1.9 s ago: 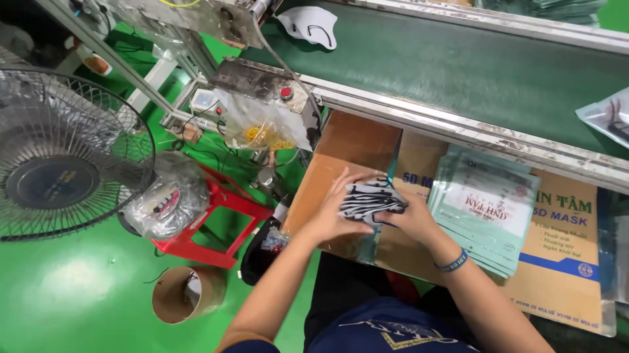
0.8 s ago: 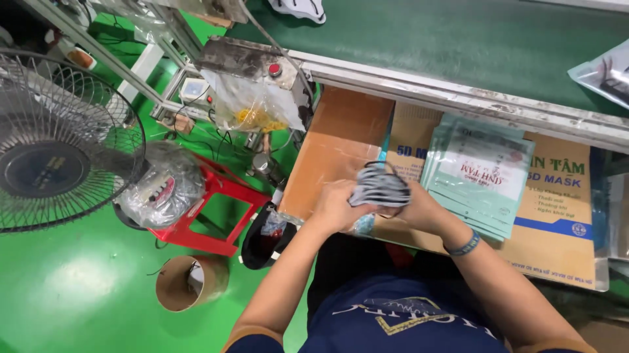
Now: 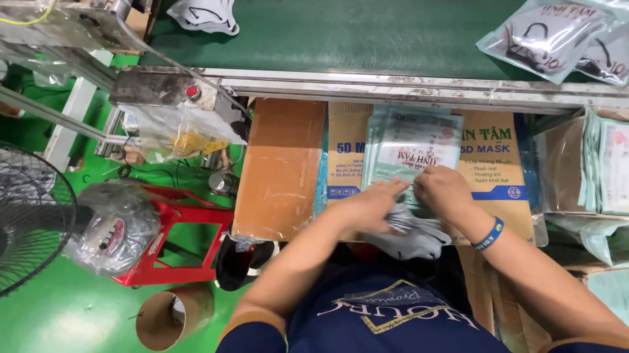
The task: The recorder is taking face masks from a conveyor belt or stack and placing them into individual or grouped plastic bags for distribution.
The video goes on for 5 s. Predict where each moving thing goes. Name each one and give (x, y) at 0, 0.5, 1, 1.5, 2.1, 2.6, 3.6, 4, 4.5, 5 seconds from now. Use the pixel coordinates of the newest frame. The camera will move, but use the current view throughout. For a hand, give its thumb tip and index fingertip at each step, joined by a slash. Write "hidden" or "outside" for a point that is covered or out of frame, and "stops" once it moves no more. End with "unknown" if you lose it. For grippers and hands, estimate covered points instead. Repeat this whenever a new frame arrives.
stack of grey face masks: (413, 235) (407, 237) (379, 173) (409, 254) (412, 249) (394, 222) hidden hidden (572, 34) hidden
stack of grey face masks: (204, 15) (204, 15) (204, 15) (204, 15) (204, 15) (204, 15) (204, 15) (270, 11) outside (317, 156)
mint-green printed plastic bag: (417, 159) (418, 165) (437, 162) (401, 251) (409, 244) (390, 216) (552, 7) (552, 7) (552, 7) hidden
left hand: (398, 237)/(395, 208) (402, 234)/(403, 198) (372, 168)/(373, 156) (411, 256)/(419, 242) (389, 224)/(389, 216) (341, 193)/(333, 166) (313, 161)/(302, 141) (280, 35)/(302, 2) (298, 13)/outside (308, 185)/(261, 119)
right hand: (417, 188)/(422, 187) (406, 172)/(396, 161) (389, 177)/(387, 152) (392, 248)/(379, 213) (411, 216)/(408, 212) (432, 213)/(430, 196) (469, 194)/(466, 197) unknown

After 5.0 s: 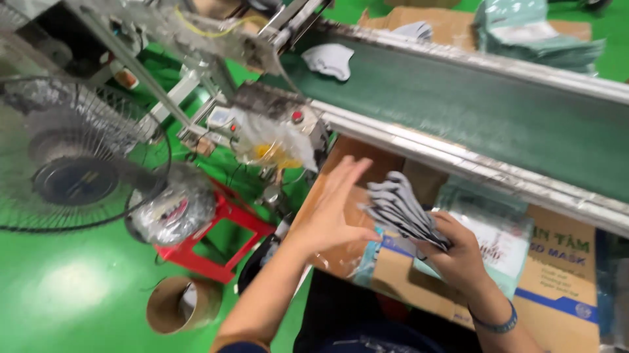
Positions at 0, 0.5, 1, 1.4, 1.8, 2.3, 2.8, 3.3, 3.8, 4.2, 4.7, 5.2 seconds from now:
stack of grey face masks: (401, 210) (374, 227) (369, 219) (364, 224) (360, 227) (350, 225) (351, 230) (350, 233) (347, 232) (350, 238) (388, 223) (393, 235)
left hand: (379, 232)/(364, 161) (366, 259)/(361, 203) (367, 252)/(357, 209) (364, 241)/(367, 224) (361, 258)/(354, 206) (352, 247)/(359, 238) (349, 245)/(353, 227) (346, 240)/(351, 227) (342, 241)/(348, 225) (352, 248)/(349, 216) (376, 246)/(373, 209) (368, 247)/(364, 233)
right hand: (417, 243)/(415, 221) (389, 256)/(388, 224) (374, 253)/(384, 207) (405, 229)/(402, 221) (363, 263)/(371, 235) (386, 238)/(385, 230) (384, 244)/(387, 237) (390, 235)/(395, 230) (393, 236)/(396, 193) (377, 247)/(372, 221) (390, 248)/(384, 237) (482, 275)/(481, 267)

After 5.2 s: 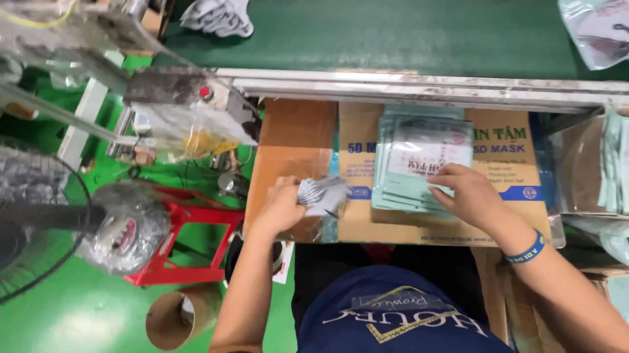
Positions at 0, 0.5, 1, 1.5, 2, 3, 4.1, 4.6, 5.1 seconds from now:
stack of grey face masks: (322, 195) (420, 251) (419, 252) (418, 244) (393, 160) (415, 251) (427, 245) (590, 26) (590, 26)
stack of grey face masks: (217, 17) (217, 17) (217, 17) (217, 17) (217, 17) (217, 17) (217, 17) (283, 15) (356, 63)
mint-green printed plastic bag: (425, 164) (425, 164) (423, 162) (441, 154) (438, 162) (412, 247) (423, 236) (585, 26) (585, 26)
left hand: (319, 209)/(312, 196) (395, 246)/(417, 231) (400, 246)/(416, 232) (394, 235)/(417, 221) (390, 177)/(391, 168) (416, 253)/(426, 238) (400, 207)/(394, 188) (284, 38)/outside (351, 71)/(333, 35)
right hand: (430, 194)/(427, 187) (431, 197)/(437, 194) (428, 202)/(424, 184) (424, 177)/(409, 172) (383, 196)/(385, 160) (412, 242)/(409, 201) (474, 199)/(472, 196) (563, 126)/(563, 123) (360, 146)/(391, 82)

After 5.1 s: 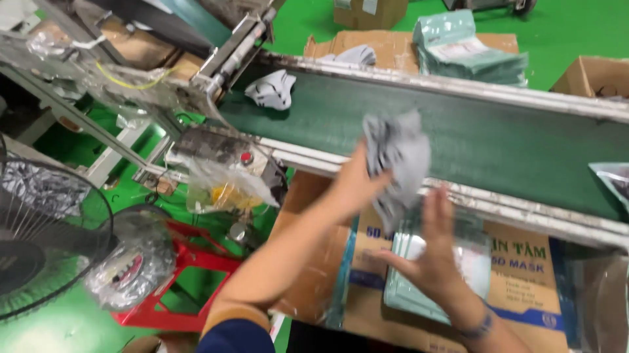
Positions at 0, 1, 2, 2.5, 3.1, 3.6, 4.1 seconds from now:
stack of grey face masks: (397, 165) (329, 296) (366, 328) outside (416, 315) (422, 272) outside
mint-green printed plastic bag: (442, 270) (442, 270) (442, 270) (454, 273) (454, 291) (473, 285) outside
left hand: (390, 171)/(380, 136) (339, 305)/(327, 256) (349, 342)/(359, 305) outside/(423, 342) (401, 305)/(412, 287) (415, 279)/(412, 265) outside/(440, 349)
right hand: (388, 244)/(430, 195) (347, 306)/(347, 279) (372, 338)/(367, 305) (452, 308)/(456, 306) (451, 288)/(440, 278) (405, 295)/(416, 262) (423, 345)/(419, 310)

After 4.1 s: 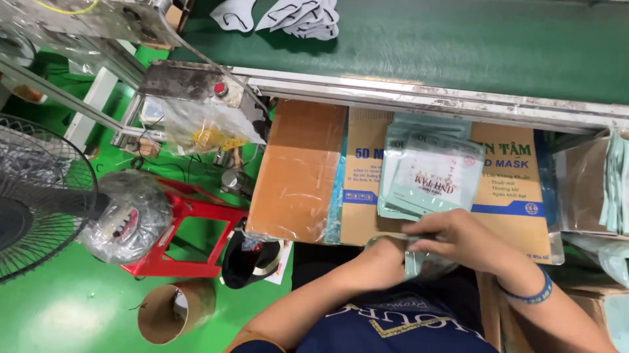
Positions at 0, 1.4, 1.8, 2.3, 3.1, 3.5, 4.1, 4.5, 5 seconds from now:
stack of grey face masks: (423, 261) hidden outside stops
stack of grey face masks: (300, 18) (301, 22) (395, 57) (345, 189) (340, 215) (364, 196) (428, 269) (429, 262) (415, 193)
mint-green printed plastic bag: (421, 257) hidden outside stops
mint-green printed plastic bag: (435, 179) (435, 179) (435, 179) (435, 179) (435, 179) (435, 179) (443, 179) (455, 184) (460, 189)
left hand: (426, 264)/(430, 250) (314, 42)/(320, 14) (380, 68)/(371, 30) (344, 217)/(338, 169) (337, 217)/(329, 185) (349, 235)/(343, 187) (407, 263)/(425, 236) (396, 248)/(411, 234) (409, 209)/(411, 199)
right hand: (415, 245)/(409, 217) (559, 157)/(570, 149) (395, 160)/(432, 105) (353, 205)/(354, 180) (345, 226)/(342, 192) (359, 222)/(356, 212) (440, 214)/(443, 209) (439, 194)/(430, 187) (413, 217)/(421, 182)

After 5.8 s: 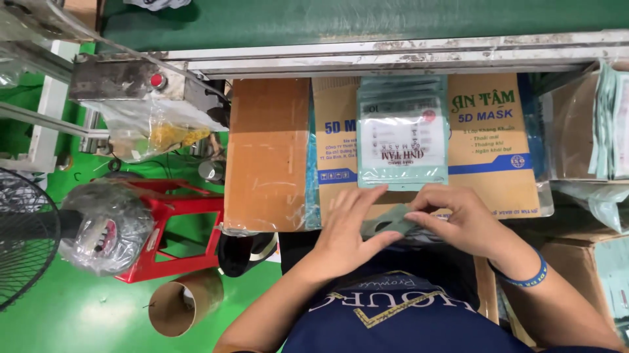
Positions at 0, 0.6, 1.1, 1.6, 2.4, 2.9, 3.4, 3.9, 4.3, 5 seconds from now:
stack of grey face masks: (413, 233) (380, 238) outside stops
stack of grey face masks: (157, 3) (157, 3) (157, 3) outside (339, 141) (294, 189) (318, 210) (337, 220) (410, 239) (359, 185)
mint-green printed plastic bag: (407, 227) (379, 227) outside stops
mint-green printed plastic bag: (402, 145) (402, 145) (402, 145) (402, 145) (402, 145) (402, 145) (402, 145) (402, 145) (408, 140) (431, 141)
left hand: (391, 229)/(381, 190) (362, 224)/(360, 214) (336, 187)/(335, 170) (268, 8)/outside (333, 174)/(321, 137) (297, 189)/(289, 172) (306, 193)/(306, 174) (318, 215)/(320, 195) (393, 233)/(405, 205) (360, 179)/(359, 163)
right hand: (411, 219)/(413, 216) (423, 246)/(414, 212) (520, 100)/(546, 76) (464, 168)/(466, 171) (351, 179)/(350, 140) (327, 207)/(323, 145) (329, 207)/(317, 186) (373, 199)/(363, 184) (422, 177)/(422, 173) (389, 170)/(383, 149)

